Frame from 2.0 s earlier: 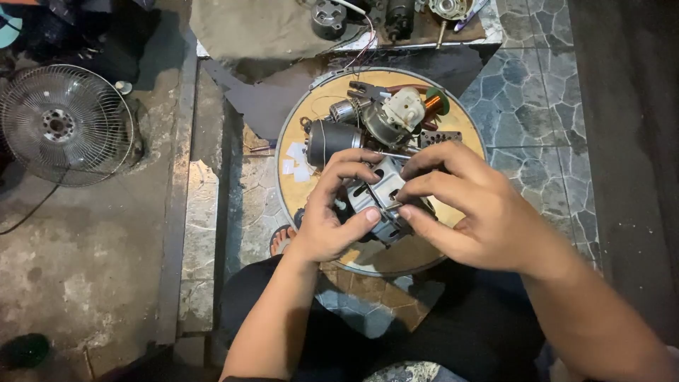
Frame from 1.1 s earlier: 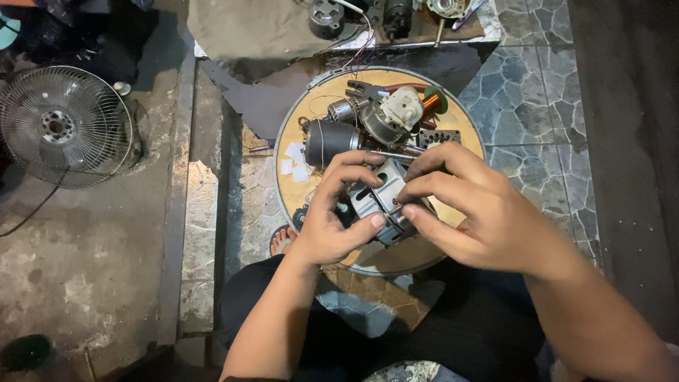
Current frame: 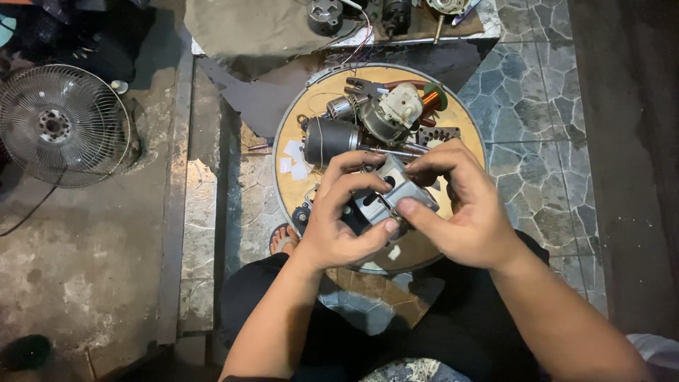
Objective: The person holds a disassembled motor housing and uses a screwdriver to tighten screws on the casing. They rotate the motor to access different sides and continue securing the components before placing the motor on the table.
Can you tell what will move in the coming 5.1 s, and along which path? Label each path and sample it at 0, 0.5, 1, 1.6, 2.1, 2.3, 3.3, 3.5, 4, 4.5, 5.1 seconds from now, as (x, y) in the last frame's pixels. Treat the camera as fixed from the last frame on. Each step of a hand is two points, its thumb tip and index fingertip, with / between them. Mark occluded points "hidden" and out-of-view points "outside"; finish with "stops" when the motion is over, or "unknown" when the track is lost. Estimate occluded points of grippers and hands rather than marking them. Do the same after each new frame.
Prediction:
right hand: (405, 200)/(414, 169) (402, 194)/(409, 168) (413, 194)/(413, 168) (399, 196)/(407, 167) (408, 216)/(406, 198) (407, 215)/(408, 196) (411, 224)/(408, 206) (409, 235)/(408, 206) (412, 215)/(413, 202) (412, 222)/(413, 204) (411, 233)/(406, 203)

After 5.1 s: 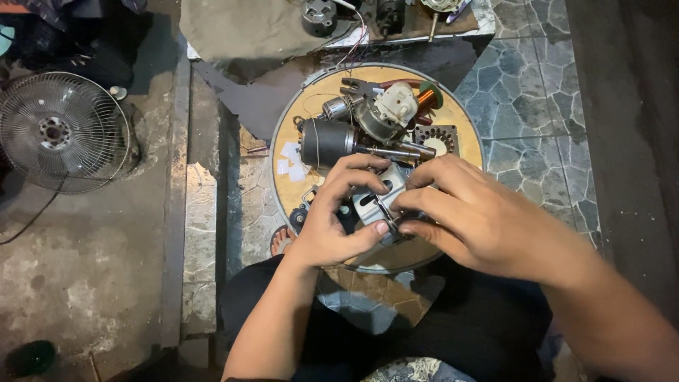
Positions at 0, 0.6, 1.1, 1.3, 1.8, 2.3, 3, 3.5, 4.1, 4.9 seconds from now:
silver metal fan motor: (381, 204) (384, 204) (382, 202) (381, 201) (376, 199) (371, 197) (345, 182) (344, 182) (384, 202) (400, 207)
left hand: (386, 221)/(383, 190) (388, 222)/(386, 193) (387, 222)/(385, 192) (384, 221)/(382, 190) (380, 214)/(375, 185) (374, 212)/(369, 181) (342, 195)/(331, 167) (346, 198)/(337, 166) (394, 223)/(388, 188) (409, 233)/(407, 198)
right hand: (406, 232)/(400, 201) (412, 228)/(406, 209) (411, 228)/(406, 209) (406, 233)/(400, 210) (397, 214)/(398, 197) (407, 208)/(390, 200) (372, 195)/(368, 185) (385, 196)/(364, 183) (420, 227)/(407, 204) (442, 237)/(429, 217)

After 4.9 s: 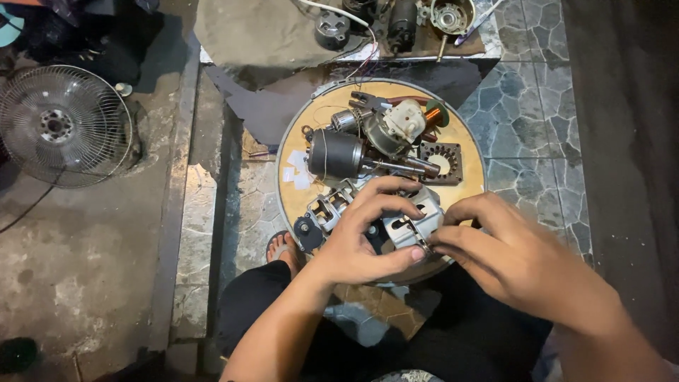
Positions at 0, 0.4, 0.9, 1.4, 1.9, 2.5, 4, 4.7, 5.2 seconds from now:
silver metal fan motor: (410, 223) (410, 223) (409, 220) (386, 189) (375, 184) (376, 180) stops
left hand: (419, 249)/(418, 215) (417, 250)/(416, 216) (414, 244)/(411, 210) (408, 228)/(391, 207) (401, 219)/(396, 212) (398, 210)/(409, 211) (401, 207)/(406, 207) (401, 211)/(407, 213) (401, 212)/(406, 215)
right hand: (449, 254)/(438, 234) (443, 250)/(435, 231) (438, 252)/(430, 227) (426, 221)/(430, 208) (415, 206)/(421, 195) (412, 196)/(426, 178) (410, 196)/(419, 183) (414, 205)/(427, 188) (413, 201)/(428, 180)

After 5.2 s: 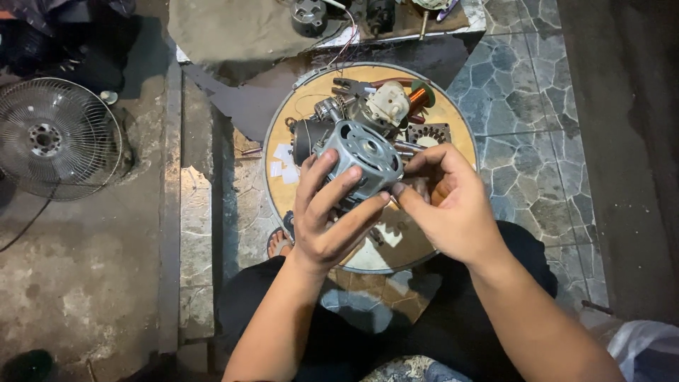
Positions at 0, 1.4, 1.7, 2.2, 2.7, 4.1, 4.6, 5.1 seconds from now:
silver metal fan motor: (359, 167) (376, 163) (374, 167) (392, 148) (364, 149) (372, 152) stops
left hand: (382, 199)/(387, 201) (400, 192)/(413, 205) (399, 195)/(414, 208) (417, 179)/(427, 190) (390, 188)/(397, 190) (395, 189)/(403, 193) stops
right hand: (396, 187)/(410, 164) (412, 192)/(428, 157) (413, 191)/(428, 153) (431, 180)/(450, 143) (405, 177)/(419, 144) (420, 176)/(433, 145) (423, 178)/(435, 149) (414, 180)/(427, 150)

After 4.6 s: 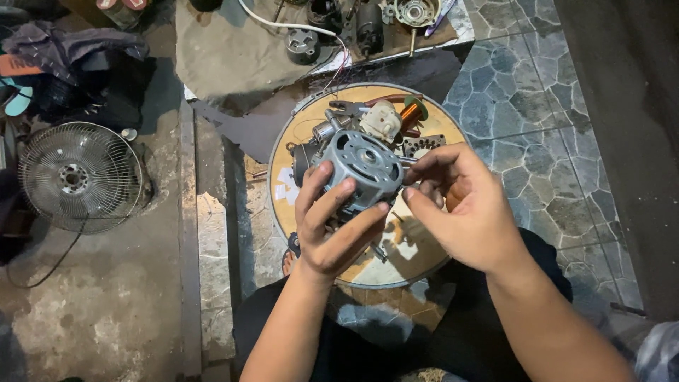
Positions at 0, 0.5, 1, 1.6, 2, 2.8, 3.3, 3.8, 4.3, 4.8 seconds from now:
right hand: (411, 193)/(418, 166) (403, 195)/(412, 167) (399, 196)/(412, 178) (398, 197)/(397, 181) (400, 198)/(410, 195) (406, 202)/(403, 193) (403, 209)/(404, 197) (398, 212)/(398, 191) (397, 206)/(397, 186) (400, 203)/(397, 185)

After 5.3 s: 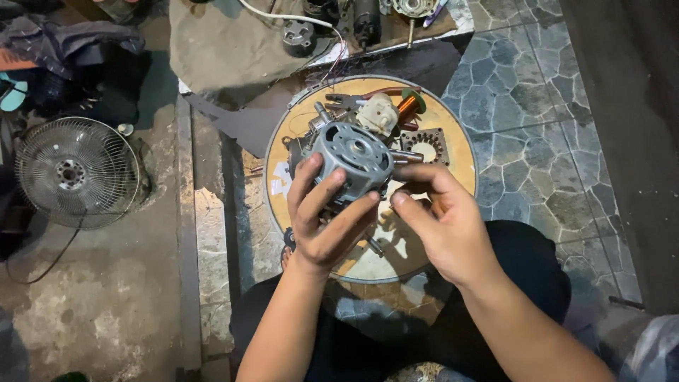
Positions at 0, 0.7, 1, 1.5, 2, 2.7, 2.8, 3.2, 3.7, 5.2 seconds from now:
silver metal fan motor: (351, 166) (349, 165) (350, 165) (350, 166) (359, 172) (359, 171) (358, 171) (361, 170) (358, 169) (370, 212)
left hand: (372, 193)/(379, 199) (370, 194)/(377, 199) (371, 196)/(378, 199) (374, 194)/(379, 198) (385, 203)/(390, 208) (383, 200)/(387, 202) (384, 201)/(388, 203) (386, 203)/(393, 205) (384, 196)/(390, 199) (377, 218)/(377, 184)
right hand: (396, 197)/(396, 175) (402, 200)/(401, 192) (399, 199)/(399, 179) (401, 196)/(402, 191) (403, 193)/(403, 190) (402, 189)/(402, 184) (406, 185)/(402, 182) (405, 198)/(402, 192) (402, 184)/(402, 186) (395, 215)/(387, 210)

